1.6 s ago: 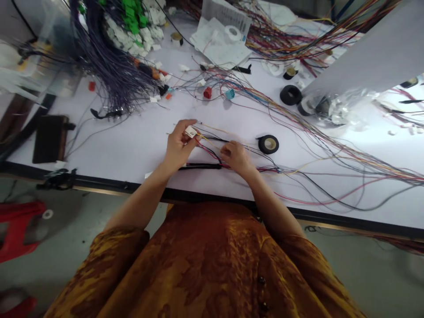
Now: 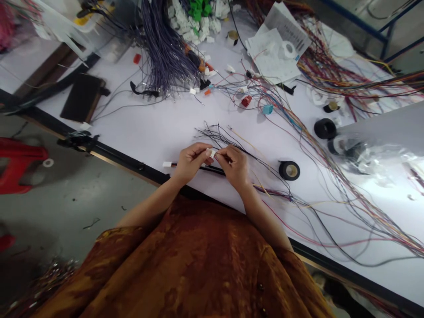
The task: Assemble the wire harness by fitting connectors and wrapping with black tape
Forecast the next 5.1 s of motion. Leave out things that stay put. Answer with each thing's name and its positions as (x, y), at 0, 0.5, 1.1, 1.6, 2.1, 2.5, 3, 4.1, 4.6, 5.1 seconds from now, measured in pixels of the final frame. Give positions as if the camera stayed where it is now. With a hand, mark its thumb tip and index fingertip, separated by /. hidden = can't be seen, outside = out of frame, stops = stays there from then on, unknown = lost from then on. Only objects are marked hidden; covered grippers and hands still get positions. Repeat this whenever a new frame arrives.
black tape roll with tan core: (290, 170) (290, 170) (246, 157) (230, 162) (227, 165) (224, 167) (231, 167) (249, 157) (260, 156) (257, 158)
wire harness with white connectors: (233, 176) (242, 180) (245, 180) (229, 174) (237, 176) (234, 173) (236, 176) (251, 180) (253, 181) (247, 177)
left hand: (214, 152)/(212, 149) (213, 149)/(212, 146) (219, 146)/(217, 144) (221, 144)/(219, 143) (218, 155)/(215, 148) (222, 144)/(219, 142) (225, 142)/(218, 141) (253, 171)/(247, 171) (251, 165)/(245, 167) (241, 158)/(240, 154)
right hand: (217, 155)/(217, 160) (246, 160)/(241, 156) (260, 148)/(255, 144) (227, 163)/(229, 152) unknown

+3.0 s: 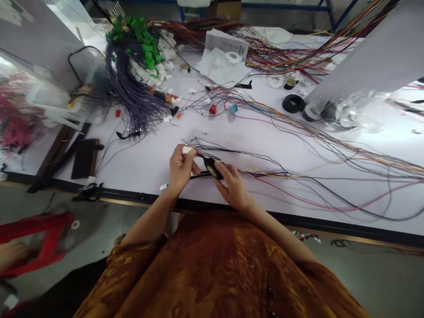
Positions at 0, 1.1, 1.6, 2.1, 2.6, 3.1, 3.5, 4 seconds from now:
black tape roll with tan core: (213, 168) (226, 154) (233, 149) (234, 152) (232, 152) (234, 159) (236, 159) (236, 164)
wire harness with white connectors: (219, 174) (229, 172) (230, 172) (229, 172) (234, 168) (227, 170) (225, 169) (223, 171)
left hand: (196, 149)/(193, 150) (225, 164)/(223, 166) (220, 159)/(221, 163) (215, 157)/(216, 154) (230, 165)/(233, 166) (215, 155)/(213, 158) (222, 155)/(221, 156) (217, 155)/(214, 160)
right hand: (217, 172)/(217, 160) (229, 153)/(229, 148) (227, 154)/(228, 152) (238, 153)/(239, 140) (235, 162)/(235, 155) (238, 163)/(239, 162) (243, 160)/(242, 154) (238, 165)/(235, 153)

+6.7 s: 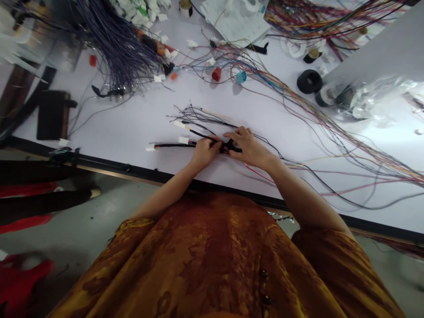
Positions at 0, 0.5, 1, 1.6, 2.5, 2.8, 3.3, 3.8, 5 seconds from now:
black tape roll with tan core: (233, 146) (249, 146) (282, 125) (306, 123) (306, 123) (306, 123) (306, 123) (306, 123) (302, 129)
wire harness with white connectors: (222, 148) (220, 147) (225, 152) (217, 152) (221, 157) (219, 156) (218, 155) (217, 155) (213, 155)
left hand: (221, 142)/(222, 144) (222, 145)/(223, 147) (224, 145)/(223, 149) (209, 152)/(210, 146) (209, 159)/(219, 155) (210, 158)/(219, 154) (210, 156)/(216, 154) (209, 157)/(214, 153) (207, 157)/(211, 152)
right hand: (229, 151)/(224, 138) (223, 154)/(220, 158) (267, 113)/(272, 113) (220, 154)/(217, 150) (231, 109)/(229, 101) (219, 148)/(217, 145) (228, 135)/(231, 140) (221, 153)/(220, 149) (296, 138)/(306, 126)

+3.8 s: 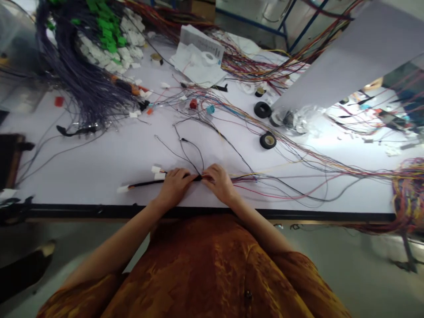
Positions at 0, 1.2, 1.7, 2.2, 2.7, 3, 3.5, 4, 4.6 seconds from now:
black tape roll with tan core: (268, 140) (265, 145) (227, 135) stops
right hand: (202, 176)/(201, 172) (263, 152)/(268, 142) (247, 120)/(248, 117) (252, 119)/(249, 119) (252, 118)/(249, 119) (253, 116)/(250, 117) (252, 118)/(250, 120) (253, 120)/(250, 122) (247, 120)/(247, 119)

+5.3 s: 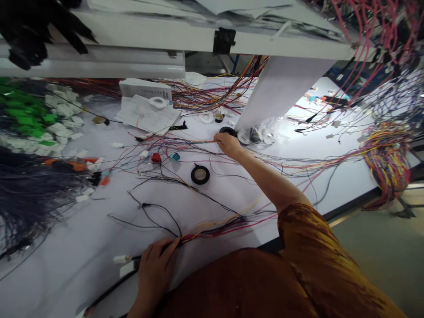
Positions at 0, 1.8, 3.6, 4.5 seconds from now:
blue wire with light blue connector: (217, 141) (234, 110) (272, 180) (153, 207)
left hand: (172, 249)/(177, 238) (171, 244)/(175, 228) (224, 166)/(220, 157) (12, 204)/(31, 216)
right hand: (219, 143)/(214, 142) (238, 103)/(234, 112) (268, 188)/(260, 187) (239, 197)/(246, 198)

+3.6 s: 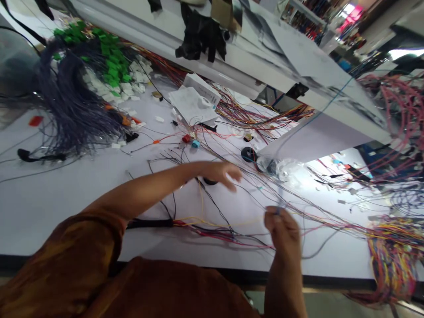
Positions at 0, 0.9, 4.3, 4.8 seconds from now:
blue wire with light blue connector: (279, 208) (176, 179) (187, 186) (197, 202)
left hand: (240, 177)/(239, 169) (105, 125)/(112, 139) (108, 155)/(112, 159) (96, 196)/(91, 204)
right hand: (272, 213)/(264, 210) (240, 210)/(243, 215) (259, 199)/(252, 205) (289, 184)/(292, 194)

